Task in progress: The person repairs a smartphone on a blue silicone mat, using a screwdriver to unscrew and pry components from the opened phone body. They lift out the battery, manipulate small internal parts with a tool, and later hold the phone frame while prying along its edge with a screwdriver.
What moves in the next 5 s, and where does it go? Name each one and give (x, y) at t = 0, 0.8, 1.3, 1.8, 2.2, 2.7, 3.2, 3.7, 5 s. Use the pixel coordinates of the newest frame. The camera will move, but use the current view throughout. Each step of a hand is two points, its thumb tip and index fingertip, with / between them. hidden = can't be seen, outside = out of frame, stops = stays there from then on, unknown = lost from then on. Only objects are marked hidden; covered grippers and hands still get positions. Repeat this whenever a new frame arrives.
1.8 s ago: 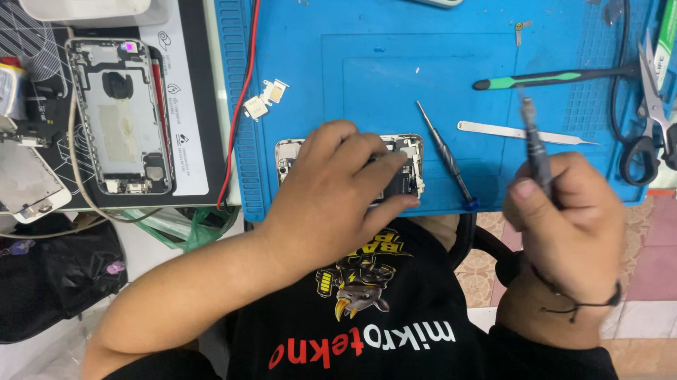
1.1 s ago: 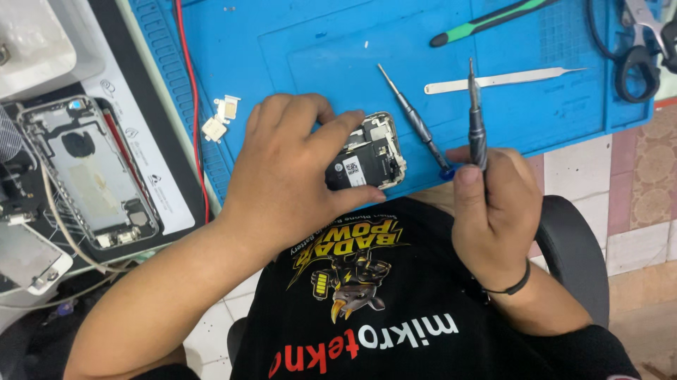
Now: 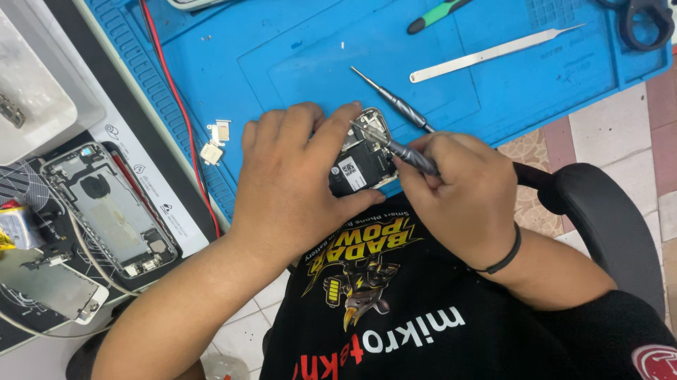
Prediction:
gray precision screwdriver with dark end: (407, 155) (470, 142) (462, 145) (481, 147) (484, 146) (483, 151) (484, 154) (486, 155) (579, 84)
thin silver metal bracket: (383, 142) (416, 134) (408, 136) (421, 139) (427, 139) (427, 140) (429, 141) (431, 141) (507, 84)
left hand: (374, 202)/(358, 106) (390, 236)/(385, 163) (388, 235)/(393, 159) (390, 241)/(391, 172) (390, 230)/(391, 167) (392, 227)/(396, 172) (392, 229)/(395, 172) (395, 220)/(390, 159) (378, 215)/(384, 169)
right hand: (403, 157)/(419, 160) (426, 158)/(459, 180) (420, 165)/(447, 179) (432, 165)/(465, 187) (434, 164)/(471, 189) (433, 166)/(470, 188) (433, 169)/(479, 192) (435, 168)/(484, 195) (513, 114)/(533, 145)

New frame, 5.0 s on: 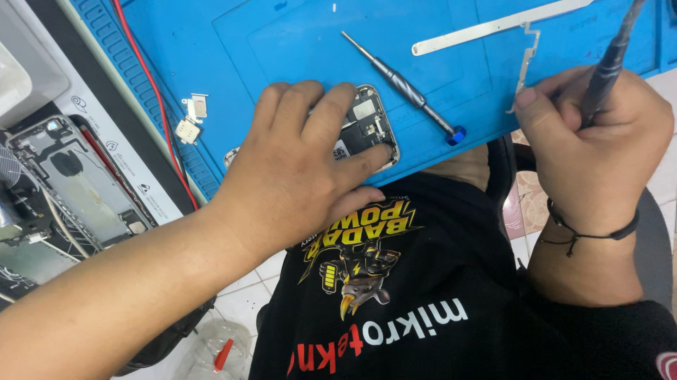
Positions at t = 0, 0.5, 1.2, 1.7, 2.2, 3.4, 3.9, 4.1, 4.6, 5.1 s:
gray precision screwdriver with dark end: (610, 65) (607, 69) (601, 73) (598, 72) (604, 69) (611, 73) (558, 89) (561, 87) (571, 93) (580, 90)
thin silver metal bracket: (526, 63) (523, 66) (518, 66) (516, 66) (519, 66) (522, 67) (454, 105) (461, 102) (472, 101) (477, 100)
left hand: (375, 202)/(383, 154) (373, 206)/(383, 143) (378, 192)/(377, 138) (372, 188)/(376, 143) (375, 191)/(376, 149) (375, 193)/(380, 150) (383, 184)/(381, 151) (386, 183)/(387, 149) (383, 172)/(381, 145) (366, 169)/(371, 146)
right hand: (530, 97)/(550, 133) (527, 97)/(553, 137) (523, 100)/(549, 139) (519, 100)/(545, 139) (521, 94)/(548, 139) (525, 102)/(547, 142) (468, 142)/(515, 166) (470, 135)/(517, 159) (480, 135)/(522, 161) (483, 135)/(527, 163)

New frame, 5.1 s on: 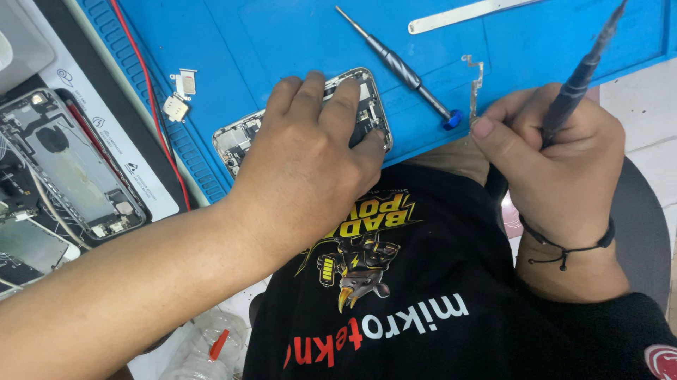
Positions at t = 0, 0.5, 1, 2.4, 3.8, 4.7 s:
gray precision screwdriver with dark end: (580, 79) (580, 85) (446, 96) (413, 88) (422, 122) (480, 117)
thin silver metal bracket: (475, 89) (474, 93) (393, 109) (379, 107) (385, 120) (383, 112)
left hand: (360, 157)/(367, 134) (378, 198)/(374, 138) (381, 200)/(391, 137) (368, 193)/(386, 139) (366, 199)/(388, 116) (374, 184)/(392, 107)
right hand: (480, 125)/(524, 154) (481, 131)/(523, 158) (421, 135)/(451, 151) (405, 127)/(434, 142) (414, 141)/(455, 163) (436, 135)/(448, 142)

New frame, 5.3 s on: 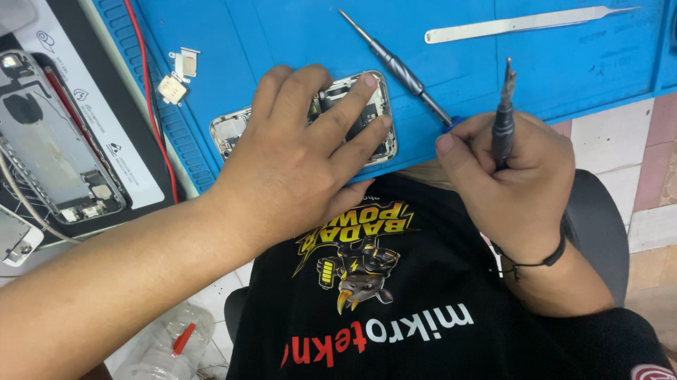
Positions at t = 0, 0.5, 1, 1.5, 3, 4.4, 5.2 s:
gray precision screwdriver with dark end: (504, 121) (507, 126) (510, 125) (516, 124) (535, 107) (504, 103) (449, 94)
left hand: (356, 191)/(382, 122) (356, 197)/(379, 126) (361, 197)/(376, 126) (367, 204)/(382, 148) (379, 212)/(401, 143) (381, 203)/(418, 137) (381, 201)/(413, 135)
right hand: (444, 138)/(484, 175) (446, 141)/(488, 178) (445, 139)/(488, 176) (454, 145)/(491, 176) (547, 136)/(561, 101) (525, 128)/(521, 91) (481, 127)/(513, 87)

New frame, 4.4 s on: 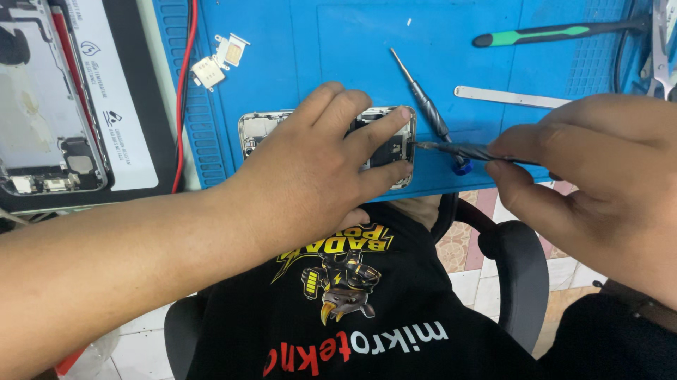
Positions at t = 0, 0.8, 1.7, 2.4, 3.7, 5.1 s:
gray precision screwdriver with dark end: (487, 154) (443, 137) (416, 138) (503, 110) outside (474, 78)
left hand: (362, 226)/(408, 169) (362, 224)/(404, 167) (370, 225)/(397, 167) (370, 228)/(389, 163) (286, 199)/(259, 201) (361, 115)/(253, 8)
right hand: (501, 178)/(503, 148) (467, 170)/(495, 143) (447, 159)/(479, 131) (495, 134)/(506, 99) outside (510, 76)/(504, 62)

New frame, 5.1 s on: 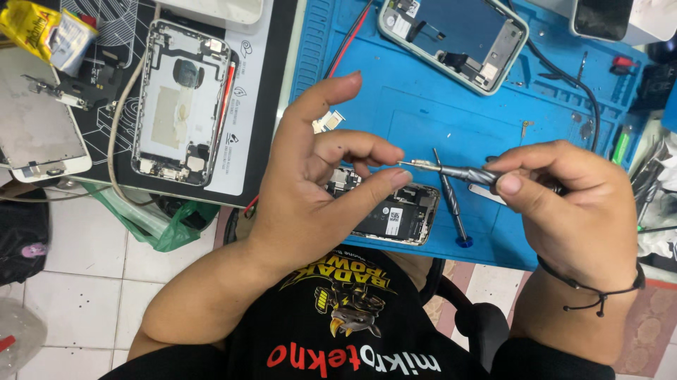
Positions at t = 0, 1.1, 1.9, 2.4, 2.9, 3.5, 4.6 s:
gray precision screwdriver with dark end: (478, 175) (471, 223) (478, 230) (549, 224) (471, 202) (449, 197) (448, 197)
left hand: (399, 180)/(350, 92) (386, 233)/(343, 138) (386, 241)/(354, 154) (419, 277)/(422, 211) (415, 286)/(421, 210) (414, 284)/(421, 209) (392, 263)/(381, 216)
right hand: (504, 181)/(501, 170) (487, 229)/(484, 213) (493, 239)/(499, 217) (573, 247)/(574, 224) (493, 218)/(492, 201) (474, 231)/(472, 202) (461, 219)/(497, 212)

